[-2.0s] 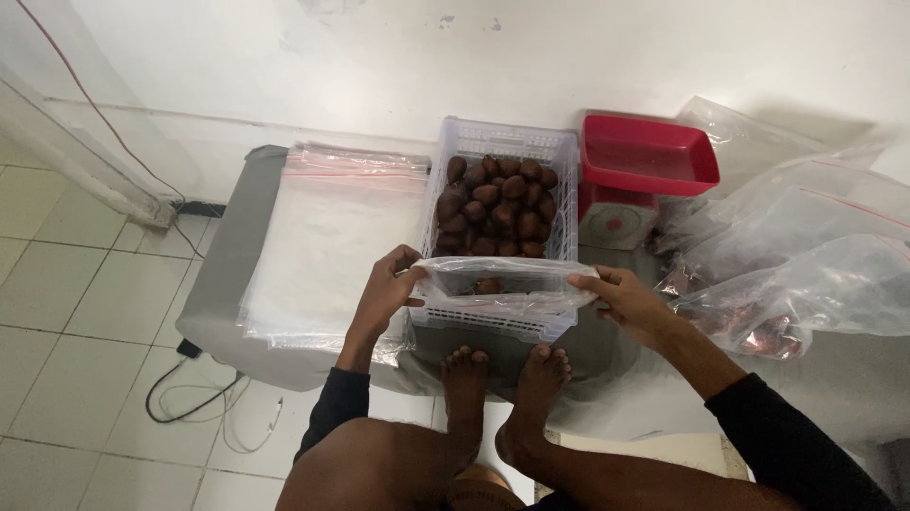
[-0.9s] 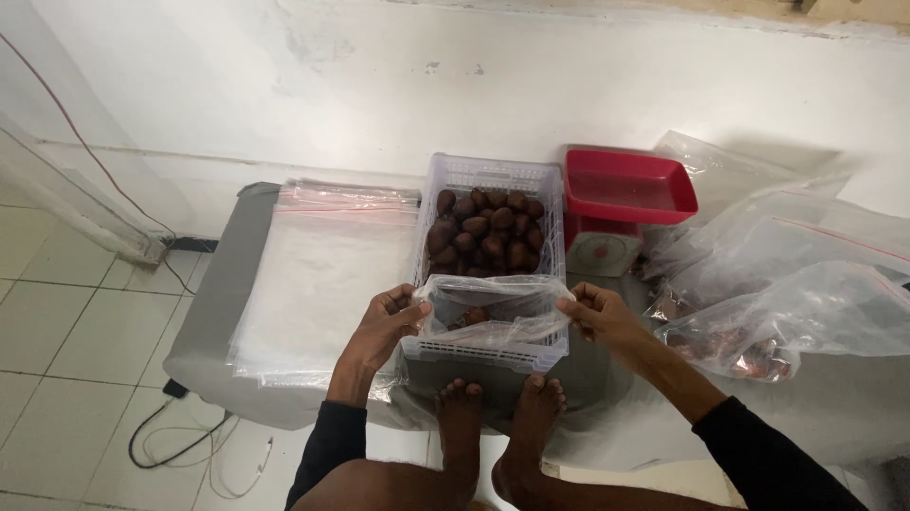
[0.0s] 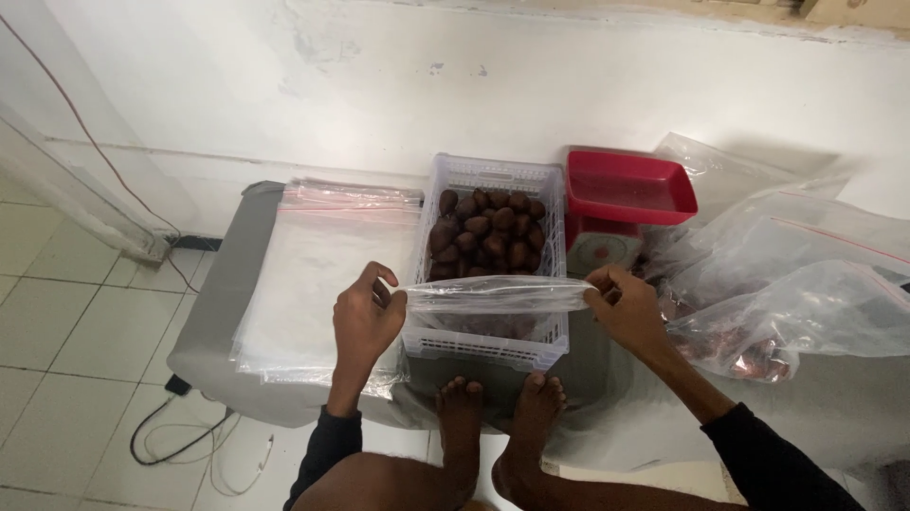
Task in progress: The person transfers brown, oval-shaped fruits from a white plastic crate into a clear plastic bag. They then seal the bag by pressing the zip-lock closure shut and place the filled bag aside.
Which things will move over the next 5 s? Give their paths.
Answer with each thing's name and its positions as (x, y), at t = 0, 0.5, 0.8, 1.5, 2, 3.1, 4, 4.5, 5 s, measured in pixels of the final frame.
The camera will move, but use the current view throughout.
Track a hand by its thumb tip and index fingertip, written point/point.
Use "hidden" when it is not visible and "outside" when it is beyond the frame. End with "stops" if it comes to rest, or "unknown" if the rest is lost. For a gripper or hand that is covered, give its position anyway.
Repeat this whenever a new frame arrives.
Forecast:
left hand: (396, 299)/(395, 290) (419, 293)/(414, 297) (417, 288)/(412, 298) (412, 278)/(417, 290) (406, 299)/(403, 294) (386, 293)/(390, 285) (396, 313)/(399, 299) (419, 301)/(408, 289) (374, 279)/(374, 269)
right hand: (588, 290)/(588, 284) (586, 287)/(587, 284) (580, 286)/(572, 287) (571, 302)/(577, 309) (567, 303)/(587, 307) (587, 287)/(591, 287) (584, 276)/(581, 281) (591, 283)/(599, 288) (600, 283)/(606, 281)

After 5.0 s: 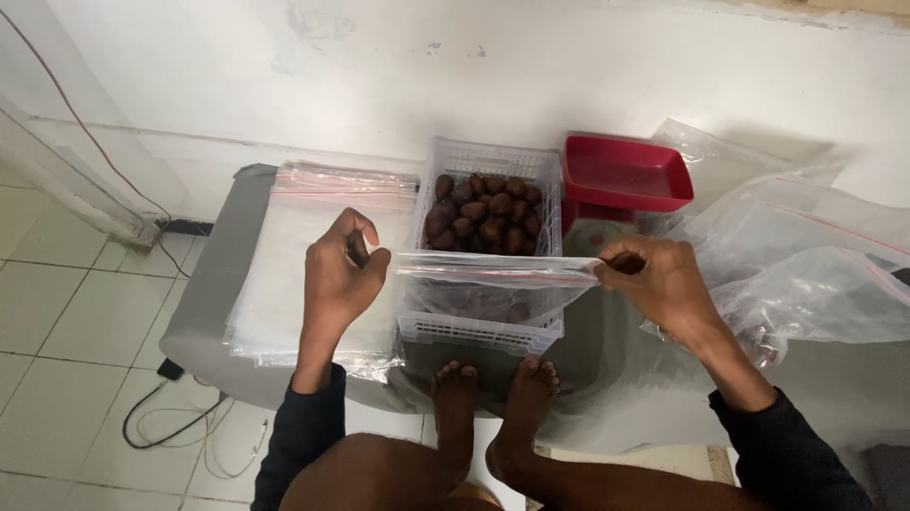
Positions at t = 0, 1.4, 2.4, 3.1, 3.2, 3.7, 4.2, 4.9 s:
clear zip-lock bag with brown fruits: (493, 282) (492, 264) (480, 270) (481, 275) (478, 274) (491, 272) (480, 272) (495, 277)
left hand: (373, 260)/(373, 250) (412, 212)/(410, 208) (394, 231)/(401, 234) (399, 235)/(405, 238) (388, 235)/(398, 238) (382, 226)/(390, 231) (379, 226)/(387, 232) (403, 240)/(412, 237)
right hand: (599, 266)/(605, 263) (573, 232)/(562, 227) (557, 247)/(538, 223) (543, 283)/(542, 282) (560, 287)/(567, 288) (611, 292)/(609, 281) (575, 317)/(568, 311) (592, 253)/(602, 218)

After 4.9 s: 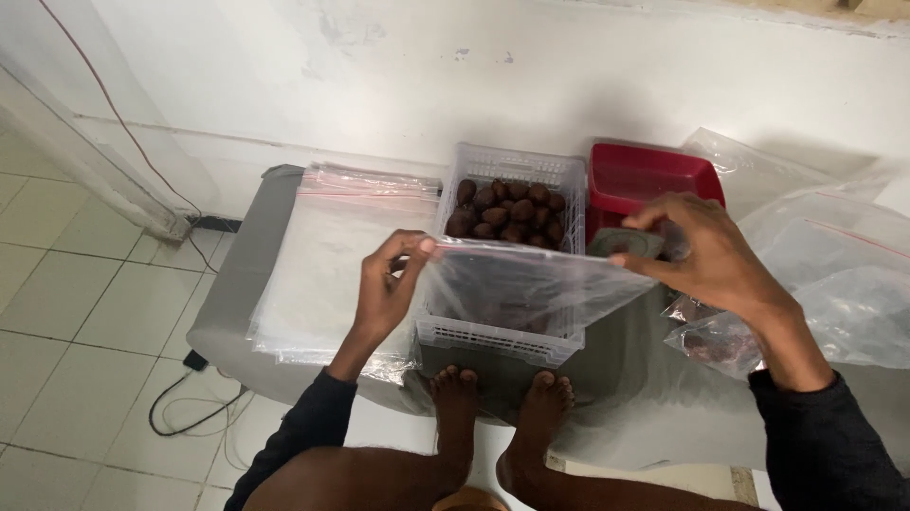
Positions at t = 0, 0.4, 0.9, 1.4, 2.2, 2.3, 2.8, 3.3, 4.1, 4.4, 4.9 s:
left hand: (429, 246)/(438, 243) (486, 260)/(495, 258) (481, 263)/(483, 252) (487, 262)/(492, 255) (487, 263)/(492, 255) (487, 264)/(492, 256) (485, 265)/(491, 258) (487, 263)/(493, 256) (483, 261)/(487, 258) stops
right hand: (621, 266)/(632, 231) (509, 284)/(503, 267) (513, 269)/(502, 263) (505, 265)/(498, 260) (503, 262)/(497, 258) (503, 261)/(496, 258) (499, 262)/(495, 259) (497, 265)/(495, 258) (499, 259)/(493, 255) (502, 264)/(501, 256) (506, 263)/(503, 256)

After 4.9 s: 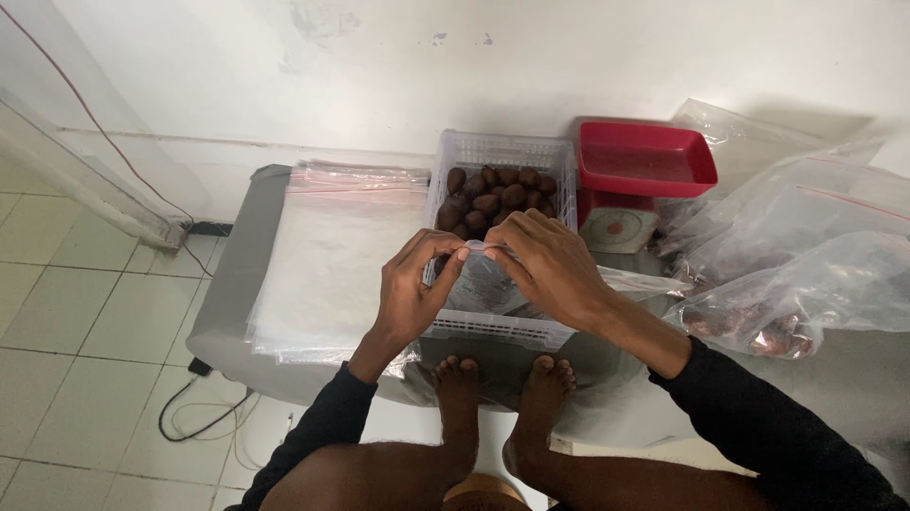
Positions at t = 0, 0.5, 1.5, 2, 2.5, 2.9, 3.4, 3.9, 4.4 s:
left hand: (463, 250)/(466, 245) (468, 265)/(464, 261) (478, 284)/(479, 287) (486, 293)/(486, 288) (493, 277)/(484, 288) (474, 285)/(478, 286) (463, 284)/(472, 282) (463, 283)/(470, 281) (472, 292)/(454, 277)
right hand: (492, 251)/(488, 244) (481, 267)/(479, 262) (497, 283)/(499, 280) (504, 289)/(515, 283) (501, 282)/(509, 275) (516, 281)/(527, 276) (544, 278)/(546, 269) (559, 256)/(557, 254) (562, 275)/(560, 267)

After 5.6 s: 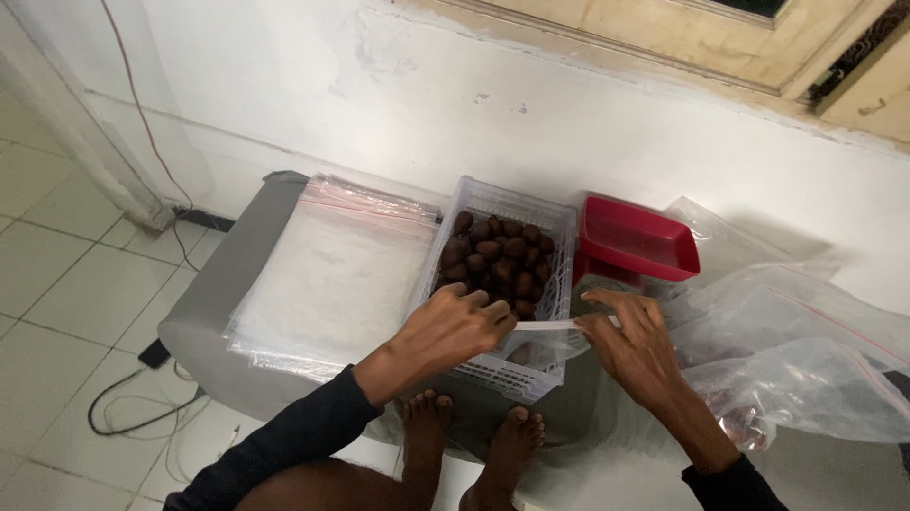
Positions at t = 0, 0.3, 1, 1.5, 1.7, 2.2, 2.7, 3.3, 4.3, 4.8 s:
clear zip-lock bag with brown fruits: (540, 343) (538, 333) (536, 331) (543, 335) (542, 336) (541, 343) (538, 348) (533, 348) (523, 329) (523, 339)
left hand: (487, 315)/(493, 327) (476, 310)/(482, 320) (469, 305)/(473, 315) (471, 310)/(476, 314) (474, 313)/(480, 316) (469, 312)/(475, 319) (460, 314)/(456, 329) (505, 324)/(491, 333) (471, 294)/(480, 297) (504, 317)/(500, 327)
right hand: (580, 323)/(581, 318) (592, 318)/(598, 319) (601, 316)/(614, 323) (613, 317)/(622, 329) (618, 321)/(625, 329) (624, 330)/(632, 342) (617, 339)/(636, 351) (577, 330)/(567, 338) (586, 329)/(591, 336) (523, 321)/(519, 319)

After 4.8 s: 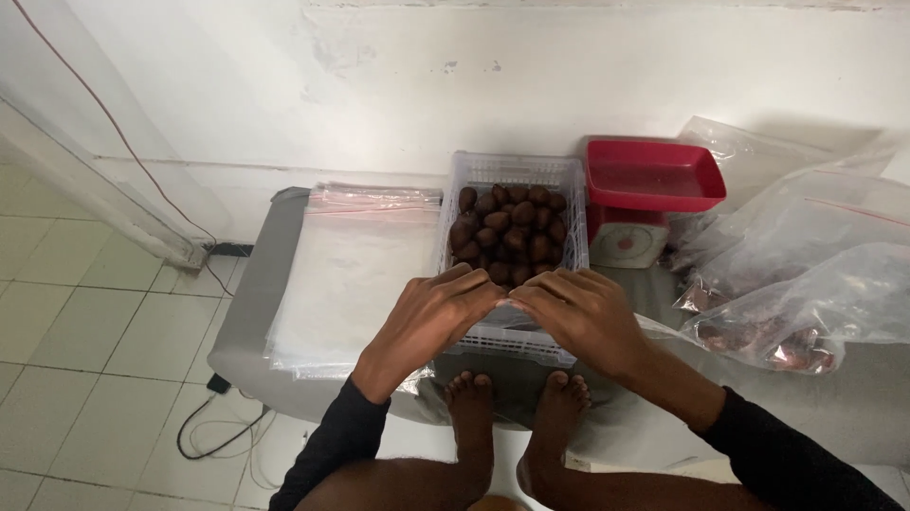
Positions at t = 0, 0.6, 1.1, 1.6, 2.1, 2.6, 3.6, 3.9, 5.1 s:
left hand: (495, 299)/(494, 309) (506, 301)/(502, 312) (507, 303)/(504, 312) (514, 304)/(506, 311) (513, 308)/(500, 314) (521, 316)/(502, 318) (510, 307)/(503, 306) stops
right hand: (519, 298)/(515, 297) (516, 304)/(515, 304) (523, 307)/(515, 302) (521, 306)/(524, 310) (523, 316)/(525, 320) (524, 324)/(527, 320) (527, 310)/(526, 309) (530, 310)/(536, 314) (520, 315)/(537, 314)

